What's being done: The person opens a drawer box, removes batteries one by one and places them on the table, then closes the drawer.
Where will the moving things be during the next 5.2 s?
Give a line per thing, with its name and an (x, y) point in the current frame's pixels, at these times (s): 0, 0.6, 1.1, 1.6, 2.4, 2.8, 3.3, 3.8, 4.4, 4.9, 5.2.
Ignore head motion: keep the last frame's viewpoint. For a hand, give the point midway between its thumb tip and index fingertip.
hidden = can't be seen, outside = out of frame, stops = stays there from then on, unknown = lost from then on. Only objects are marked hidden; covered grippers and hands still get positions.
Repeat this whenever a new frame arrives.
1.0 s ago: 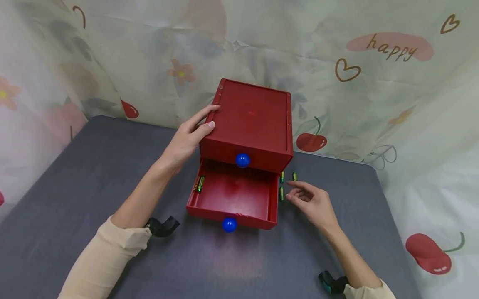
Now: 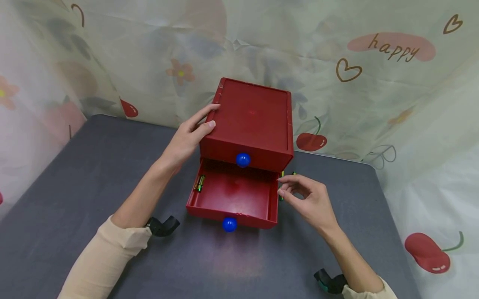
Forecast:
right hand: (278, 187) (261, 187) (246, 189) (231, 188) (215, 184) (211, 186) (208, 183) (206, 184) stops

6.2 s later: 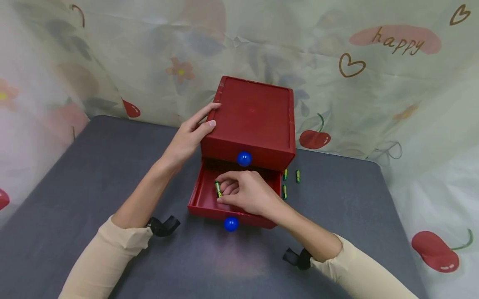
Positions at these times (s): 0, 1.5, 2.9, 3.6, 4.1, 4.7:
green and black battery: (219, 190) (263, 191) (295, 192) (299, 188) (296, 192) (297, 194)
right hand: (219, 190) (262, 191) (293, 190) (297, 187) (295, 190) (296, 192)

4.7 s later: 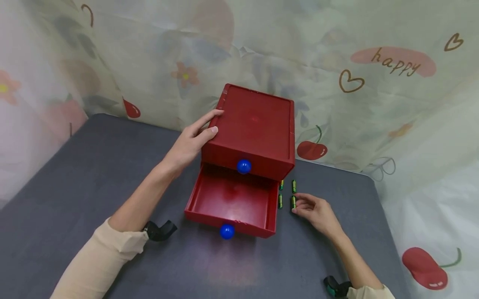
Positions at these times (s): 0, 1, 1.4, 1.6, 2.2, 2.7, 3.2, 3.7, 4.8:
right hand: (292, 201) (291, 201) (293, 201) (294, 202) (295, 206) (293, 210) (290, 220) (283, 233) (249, 244)

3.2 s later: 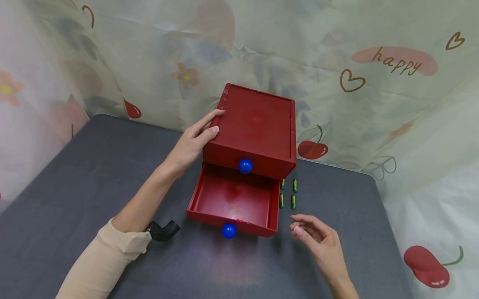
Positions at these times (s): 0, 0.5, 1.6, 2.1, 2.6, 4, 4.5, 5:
red drawer with blue knob: (234, 203) (234, 203) (234, 203) (234, 203) (234, 201) (238, 196) (238, 192) (239, 187)
right hand: (292, 220) (285, 232) (250, 244) (237, 240) (229, 236) (231, 222) (231, 214) (233, 207)

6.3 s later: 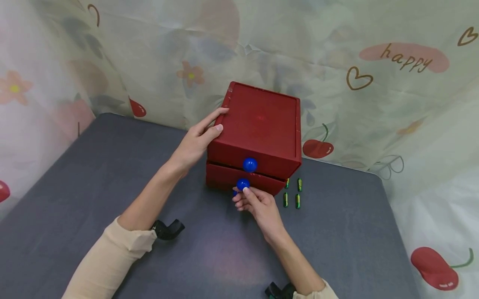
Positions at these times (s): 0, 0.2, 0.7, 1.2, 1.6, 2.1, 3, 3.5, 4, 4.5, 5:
right hand: (240, 188) (241, 186) (240, 185) (240, 184) (241, 185) (249, 189) (245, 193) (240, 194) (239, 196) (239, 201) (237, 209)

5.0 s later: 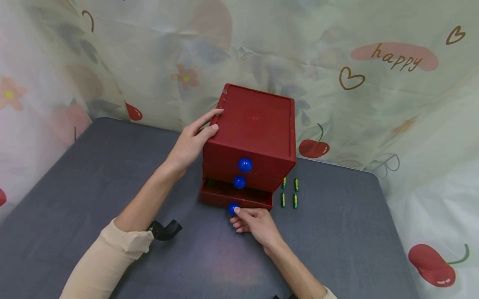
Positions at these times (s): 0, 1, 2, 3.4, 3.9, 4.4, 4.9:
red drawer with blue knob: (236, 197) (235, 207) (233, 213) stops
right hand: (234, 210) (232, 228) (229, 241) (230, 258) (229, 253) (227, 237) (223, 222)

